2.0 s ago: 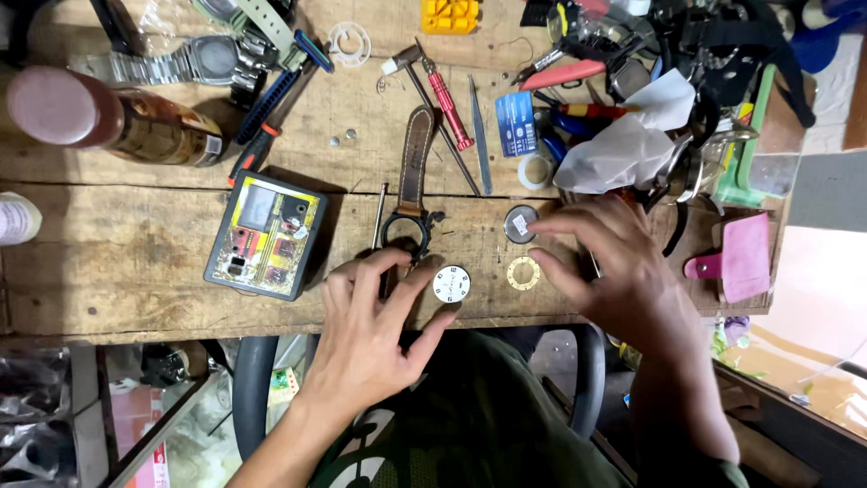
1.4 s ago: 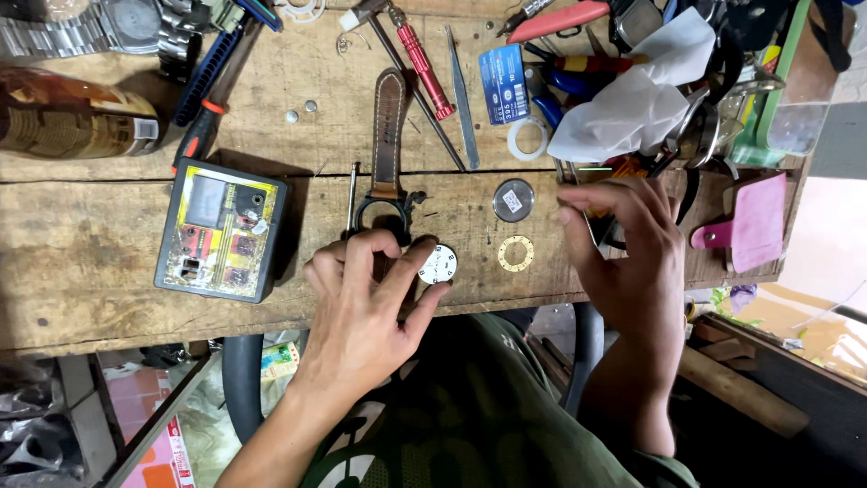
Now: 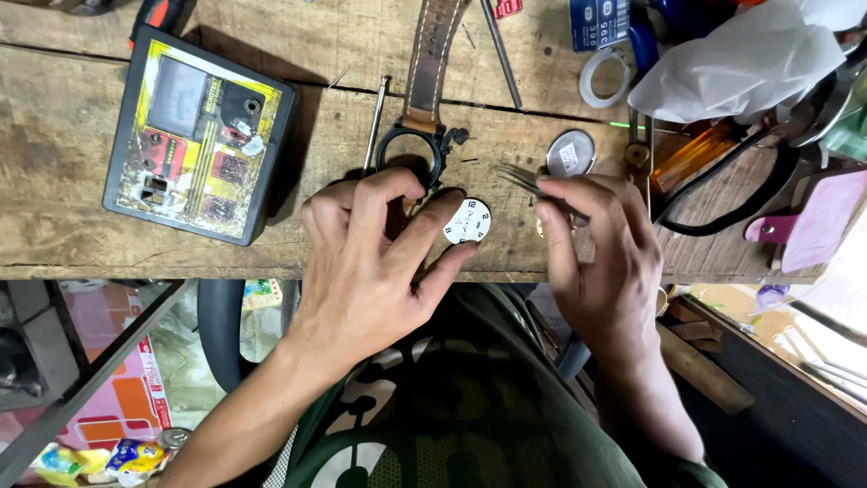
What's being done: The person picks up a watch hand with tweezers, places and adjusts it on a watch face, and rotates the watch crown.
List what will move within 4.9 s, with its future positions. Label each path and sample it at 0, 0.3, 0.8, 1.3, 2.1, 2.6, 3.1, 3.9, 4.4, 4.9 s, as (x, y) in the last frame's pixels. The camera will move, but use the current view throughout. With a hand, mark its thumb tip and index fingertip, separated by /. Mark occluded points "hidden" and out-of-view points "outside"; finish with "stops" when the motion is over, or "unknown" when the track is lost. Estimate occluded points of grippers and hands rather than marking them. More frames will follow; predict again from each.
metal tweezers: (549, 194) (529, 182) (520, 177) (547, 193) (532, 296) (491, 302) (494, 298) (492, 302) (588, 272) (527, 219)
tiny black watch hand: hidden hidden hidden hidden (441, 260) (430, 302) (445, 282) (449, 276) hidden hidden
left hand: (470, 241)/(453, 198) (465, 235)/(450, 187) (474, 239)/(456, 184) (452, 232)/(453, 168) (271, 161)/(528, 79) (214, 260)/(508, 115) (234, 259)/(527, 122) (231, 311)/(523, 165) (460, 310)/(466, 183) (473, 247)/(464, 189)
right hand: (544, 202)/(551, 184) (533, 185)/(534, 177) (527, 184)/(530, 173) (554, 193)/(558, 189) (543, 297)/(543, 282) (502, 318)/(507, 297) (502, 308)/(506, 289) (503, 315)/(512, 295) (584, 271)/(597, 266) (538, 219)/(540, 232)

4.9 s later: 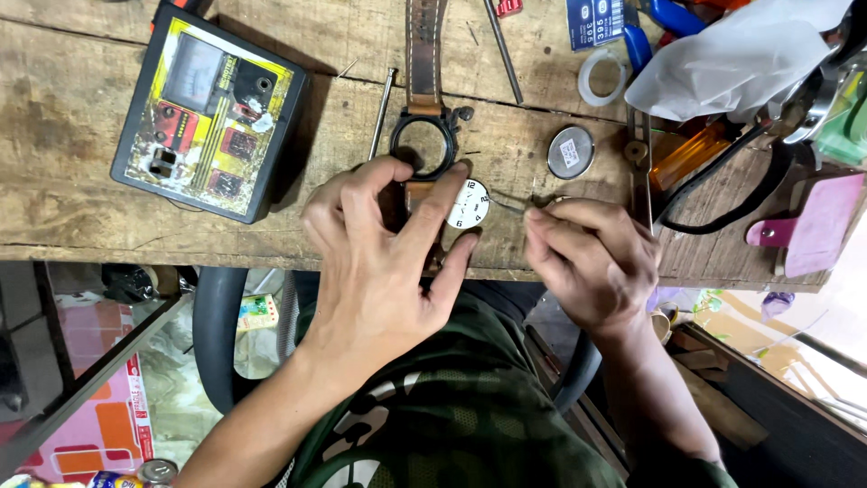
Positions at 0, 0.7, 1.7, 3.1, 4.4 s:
metal tweezers: (522, 206) (505, 219) (504, 219) (493, 207) (487, 207)
left hand: (467, 232)/(458, 171) (469, 223)/(461, 177) (472, 219)/(465, 177) (468, 212)/(463, 175) (463, 212)/(463, 172)
right hand: (532, 210)/(534, 221) (514, 222)/(514, 230) (518, 222)/(512, 229) (505, 216)/(504, 213) (512, 211)/(494, 213)

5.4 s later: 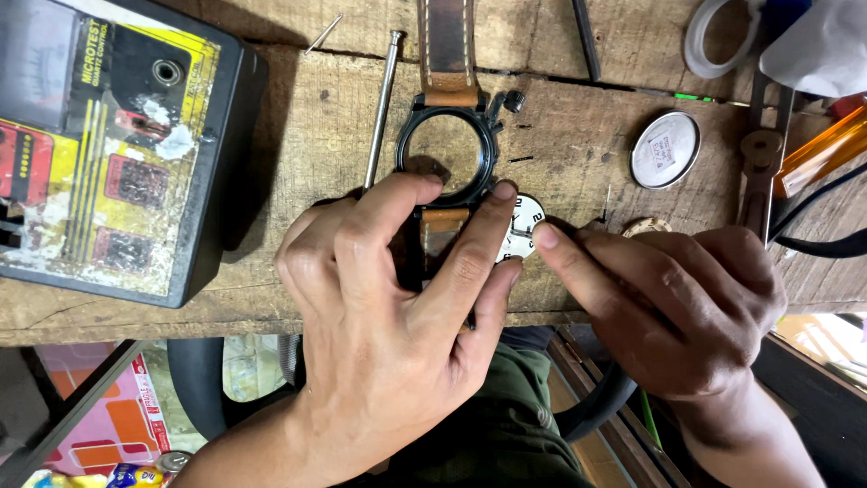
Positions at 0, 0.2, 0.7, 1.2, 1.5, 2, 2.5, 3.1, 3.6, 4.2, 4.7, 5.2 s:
metal tweezers: (532, 235) (530, 235) (544, 235) (538, 238) (533, 238) (562, 233) (549, 232) (544, 230) (546, 228) (547, 229) (547, 229) (555, 221)
right hand: (583, 246)/(541, 238) (579, 250)/(540, 237) (573, 236)/(555, 241) (576, 241)/(546, 238) (586, 246)/(539, 232) (575, 233)/(573, 227) (573, 224)/(553, 232) (571, 231)/(551, 228) (571, 232)/(553, 229) (569, 233)/(553, 228) (576, 233)/(555, 229) (565, 218)/(567, 221)

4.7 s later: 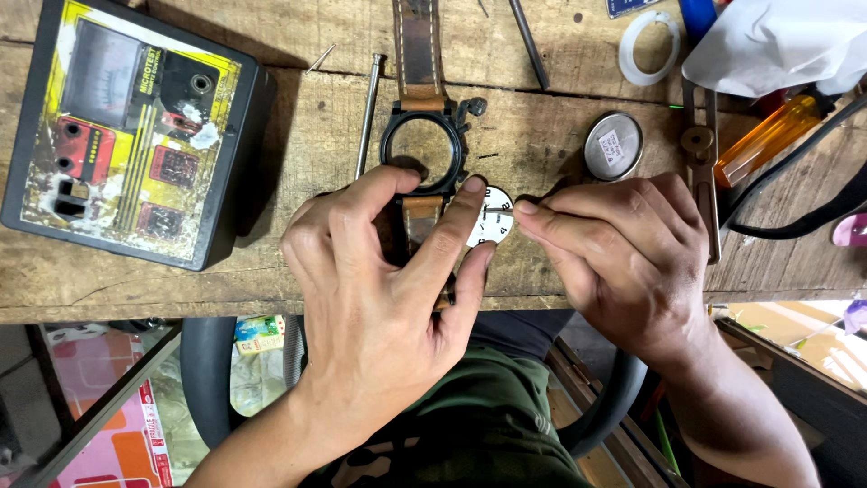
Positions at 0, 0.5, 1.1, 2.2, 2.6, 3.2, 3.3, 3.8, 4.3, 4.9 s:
metal tweezers: (511, 211) (519, 206) (624, 154) (688, 185) stops
white watch dial with movement: (486, 216) (484, 217) (485, 218) (497, 234) (503, 246) (504, 254) (509, 258) (502, 263) (503, 269) (552, 265)
tiny black watch hand: (485, 211) (484, 213) (484, 213) (497, 226) (503, 238) (504, 246) (509, 251) hidden hidden (552, 257)
watch crown with stem: (565, 200) (565, 200) (565, 200) (638, 235) (621, 266) (594, 273) (596, 271) (593, 284) (586, 286) (593, 253)
left hand: (482, 240)/(478, 189) (481, 241)/(476, 187) (482, 245)/(479, 190) (488, 291)/(490, 179) (477, 300)/(497, 200) (480, 305)/(506, 206) (475, 311)/(507, 213) (457, 304)/(513, 220) (462, 311)/(511, 226) (558, 321)/(539, 215)
right hand: (539, 217)/(521, 214) (530, 207)/(531, 208) (636, 158)/(641, 147) (647, 235)/(690, 256) (652, 255)/(688, 282) (631, 250)/(653, 284) (628, 252)/(662, 285) (647, 251)/(664, 291) (619, 269)/(642, 291) (616, 251)/(635, 257)

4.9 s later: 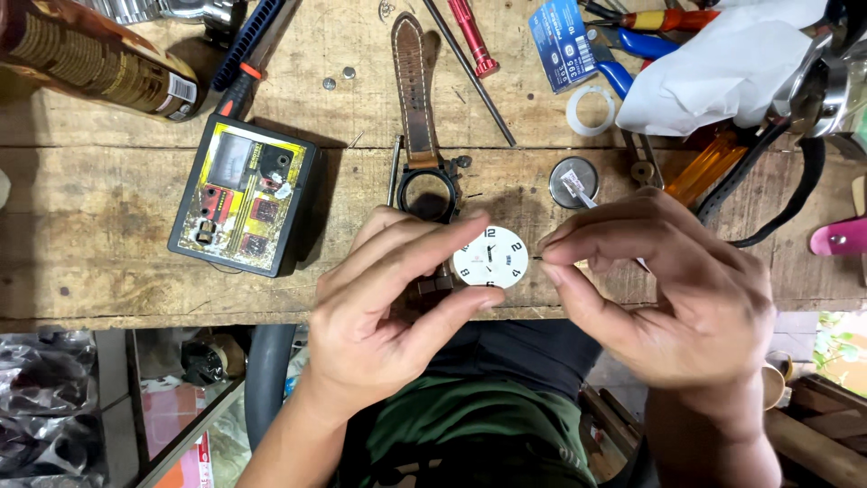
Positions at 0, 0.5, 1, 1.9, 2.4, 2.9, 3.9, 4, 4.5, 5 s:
white watch dial with movement: (490, 258) (498, 247) (504, 235) (504, 224) (505, 222) (504, 226) stops
tiny black watch hand: (489, 252) (498, 241) (505, 229) stops
watch crown with stem: (536, 258) (538, 247) (544, 240) (539, 232) (538, 228) (538, 234) stops
left hand: (501, 297)/(476, 225) (506, 282)/(490, 214) (508, 269)/(503, 201) (504, 258)/(499, 190) (507, 257)/(502, 192) (502, 258)/(502, 192) (499, 260)/(500, 193) stops
right hand: (549, 253)/(560, 255) (546, 247)/(558, 239) (550, 243)/(561, 232) (538, 232)/(549, 227) (540, 232)/(553, 222) (535, 236)/(550, 231) (545, 240)/(553, 230) (549, 239)/(556, 232) (543, 236)/(549, 230) (553, 232)/(545, 227)

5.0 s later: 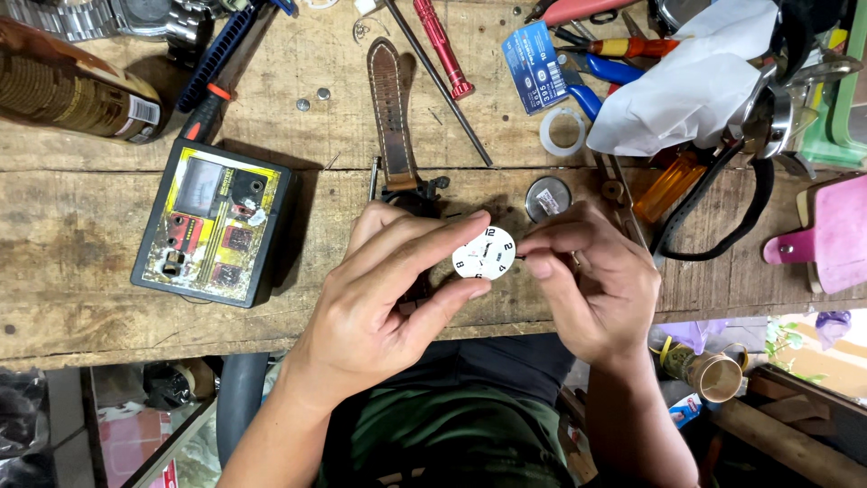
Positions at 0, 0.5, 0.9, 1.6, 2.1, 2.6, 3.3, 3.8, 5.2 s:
right hand: (534, 254)/(525, 247) (537, 269)/(532, 228) (517, 258)/(527, 246) stops

